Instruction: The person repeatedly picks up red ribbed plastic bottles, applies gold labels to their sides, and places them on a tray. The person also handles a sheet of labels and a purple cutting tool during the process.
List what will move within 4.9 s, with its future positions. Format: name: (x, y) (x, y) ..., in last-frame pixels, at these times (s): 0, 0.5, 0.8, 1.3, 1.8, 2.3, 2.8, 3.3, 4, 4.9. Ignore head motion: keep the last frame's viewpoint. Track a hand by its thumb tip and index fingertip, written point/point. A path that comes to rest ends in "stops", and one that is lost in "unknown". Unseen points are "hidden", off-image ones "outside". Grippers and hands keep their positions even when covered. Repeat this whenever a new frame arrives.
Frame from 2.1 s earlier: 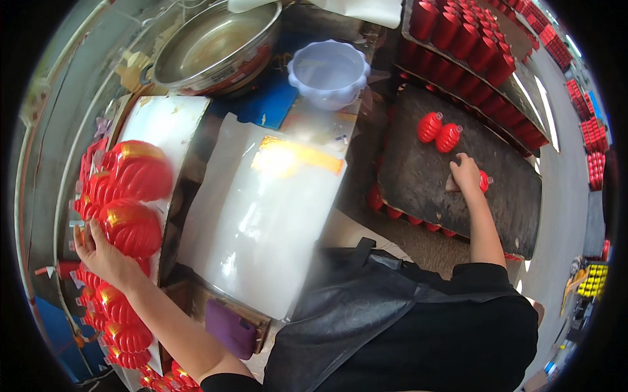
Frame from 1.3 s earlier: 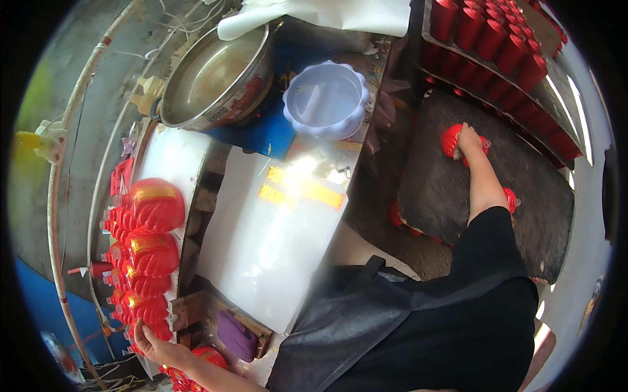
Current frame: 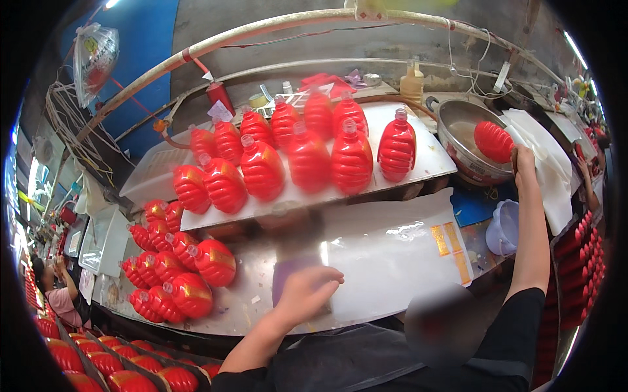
red ribbed plastic bottle: (494, 142) (490, 149) (491, 145) (500, 136) (325, 285) (306, 261) (302, 259) stops
flat brown scraper: (514, 164) (502, 171) (507, 161) (528, 170) (380, 273) (451, 227) hidden hidden hidden (395, 282)
gold label with red characters: (440, 240) (440, 240) (440, 240) (440, 240) (440, 240) (440, 240) (440, 240) (440, 240) (442, 252) (357, 259)
left hand: (333, 285)/(337, 280) (309, 277)/(312, 270) (311, 284)/(314, 277) (331, 291)/(333, 277) (346, 302)/(329, 261) (303, 257)/(299, 231) (306, 259)/(284, 230) (296, 269)/(275, 238) (291, 272)/(262, 242) (295, 273)/(274, 239)
right hand: (514, 145)/(512, 147) (499, 153)/(508, 150) (511, 141)/(510, 151) (532, 133)/(532, 140) (338, 246)/(350, 243) (448, 197)/(447, 195) (516, 224)/(521, 227) (516, 236)/(515, 234) (447, 285)/(443, 270) (368, 251)/(368, 256)

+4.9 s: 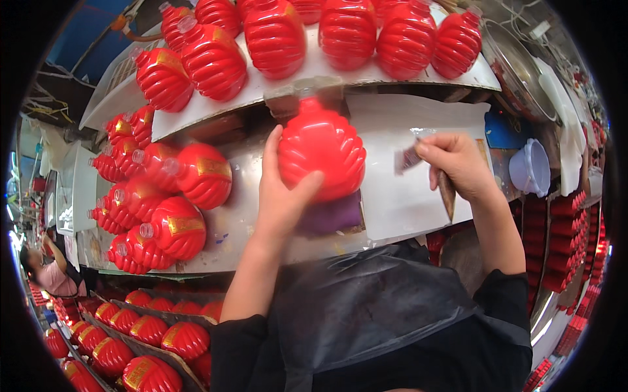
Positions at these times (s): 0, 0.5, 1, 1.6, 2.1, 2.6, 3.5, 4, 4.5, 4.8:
flat brown scraper: (446, 193) (410, 191) (362, 188) (370, 186) (376, 212) (382, 209) (383, 208) (376, 215) (371, 196) (371, 196)
gold label with red characters: (410, 157) (317, 140) (322, 152) stops
left hand: (320, 173)/(281, 127) (322, 142)/(295, 105) (326, 164)/(308, 119) (326, 174)/(295, 115) (313, 165)/(287, 119) (303, 161)/(285, 122) (299, 164)/(289, 126) (324, 175)/(293, 127) (321, 163)/(307, 115) (322, 162)/(308, 116)
right hand: (417, 148)/(411, 154) (352, 185)/(336, 166) (335, 146)/(327, 116) (334, 146)/(321, 112) (341, 174)/(348, 118) (351, 162)/(348, 115) (350, 160)/(346, 115) (340, 176)/(348, 118) (340, 155)/(329, 115) (339, 157)/(329, 122)

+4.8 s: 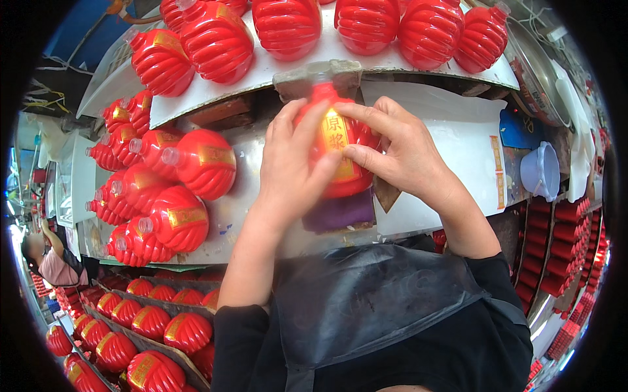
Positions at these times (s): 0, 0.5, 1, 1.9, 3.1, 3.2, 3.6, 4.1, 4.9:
red ribbed plastic bottle: (338, 147) (337, 147) (340, 147) (333, 143) (339, 147) (337, 148) (344, 163) (347, 170) (342, 163)
flat brown scraper: (387, 193) (388, 191) (347, 97) (355, 172) (348, 82) (355, 120) (354, 108) (348, 130) (349, 124)
gold label with red characters: (338, 143) (338, 143) (337, 142) (334, 140) (338, 145) (339, 146) (347, 169) (352, 184) (341, 173)
left hand: (335, 154)/(322, 103) (341, 154)/(321, 104) (331, 151)/(309, 101) (309, 143)/(296, 108) (329, 120)/(312, 92) (320, 109)/(316, 91) (326, 137)/(313, 97) (353, 151)/(335, 96) (318, 109)/(318, 84)
right hand: (355, 150)/(345, 110) (356, 149)/(343, 105) (361, 102)/(343, 84) (376, 183)/(372, 182) (351, 90)/(344, 71) (361, 127)/(359, 115) (363, 110)/(354, 81) (364, 129)/(352, 104) (357, 118)/(352, 92)

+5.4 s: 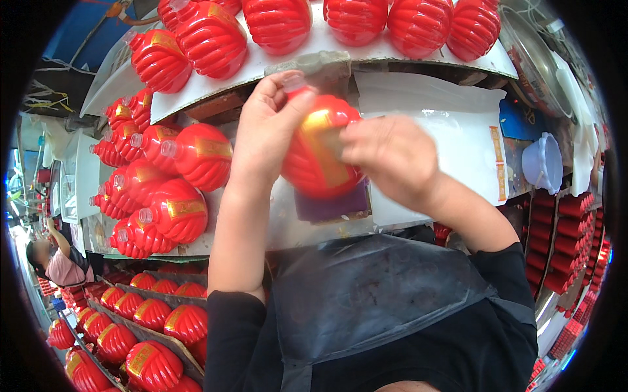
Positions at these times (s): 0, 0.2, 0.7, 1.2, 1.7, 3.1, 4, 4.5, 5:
red ribbed plastic bottle: (322, 145) (317, 139) (321, 145) (325, 155) (382, 153) (488, 30) (502, 42) stops
red ribbed plastic bottle: hidden hidden hidden (510, 267) (510, 267) (502, 264) (494, 256) (593, 162) (550, 77)
flat brown scraper: (339, 143) (348, 180) (357, 134) (350, 109) (429, 133) (492, 271) (486, 265) (580, 209) (545, 93)
gold label with red characters: (322, 149) (316, 138) (324, 142) (324, 147) (380, 150) hidden (507, 38) hidden hidden
left hand: (308, 90)/(301, 75) (279, 85)/(284, 79) (284, 92)/(285, 84) (294, 111)/(294, 92) (382, 117)/(376, 91) outside (440, 67)/(442, 51) (453, 161)/(462, 147) (374, 169)/(378, 152)
right hand: (356, 156)/(352, 149) (355, 200)/(350, 196) (347, 138)/(342, 113) (361, 110)/(362, 88) (438, 139)/(443, 111) (504, 266)/(511, 275) (499, 260)/(497, 263) (594, 192)/(590, 188) (560, 85)/(560, 87)

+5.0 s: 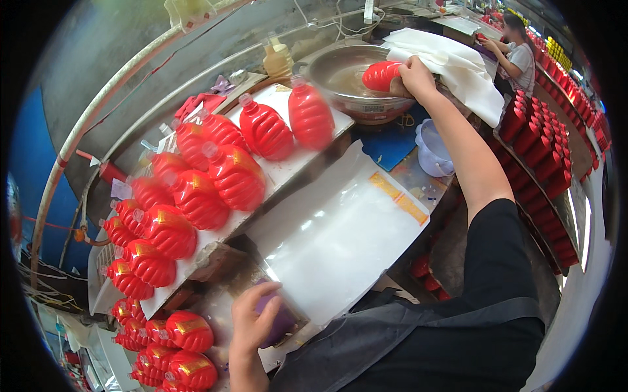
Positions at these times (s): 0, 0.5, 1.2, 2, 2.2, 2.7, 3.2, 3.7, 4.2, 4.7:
red ribbed plastic bottle: (383, 76) (371, 77) (337, 116) (203, 337) (207, 335) (213, 322) (216, 305) (231, 295) (234, 294) (227, 299)
flat brown scraper: (398, 88) (393, 89) (415, 115) (300, 315) (305, 311) (312, 299) (303, 301) (401, 247) (398, 260) hidden
gold label with red characters: (386, 185) (386, 185) (386, 185) (386, 185) (386, 185) (386, 185) (386, 185) (386, 185) (376, 204) (383, 233)
left hand: (277, 298)/(275, 285) (267, 307)/(265, 295) (279, 315)/(261, 291) (227, 319)/(228, 281) (228, 316)/(229, 280) (219, 314)/(217, 289) (242, 306)/(211, 288) (234, 313)/(211, 295) (230, 312)/(208, 297) (239, 307)/(208, 292)
right hand: (401, 66)/(405, 65) (389, 72)/(395, 73) (379, 75)/(384, 77) (270, 308)/(220, 266) (278, 310)/(227, 267) (267, 300)/(255, 258) (259, 296)/(253, 265) (390, 218)/(390, 208) (393, 234)/(385, 220) (396, 267)/(389, 250)

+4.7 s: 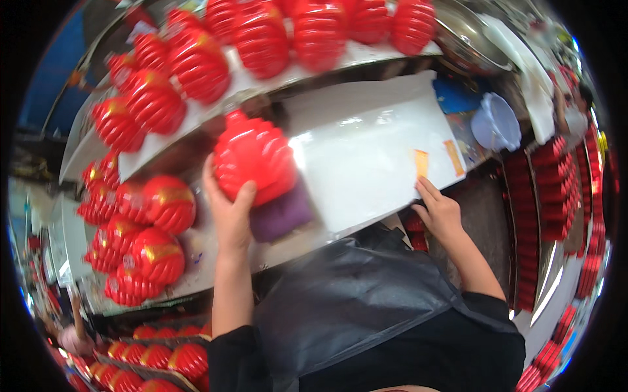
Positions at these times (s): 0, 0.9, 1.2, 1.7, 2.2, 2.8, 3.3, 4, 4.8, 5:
flat brown scraper: hidden hidden hidden (308, 193) (313, 185) (319, 202) (325, 195) (317, 204) stops
gold label with red characters: (421, 165) (245, 147) (258, 152) (252, 160) stops
left hand: (251, 181)/(214, 155) (243, 167)/(216, 147) (249, 140)/(225, 126) (250, 167)/(236, 130) (259, 171)/(230, 130) (261, 177)/(227, 139) (238, 172)/(226, 141) (258, 175)/(228, 143) stops
right hand: (417, 205)/(419, 185) (283, 176)/(257, 165) (288, 191)/(264, 177) (280, 168)/(265, 137) (273, 161)/(260, 118) (273, 176)/(270, 115) (279, 162)/(270, 116) (273, 176)/(272, 117) unknown

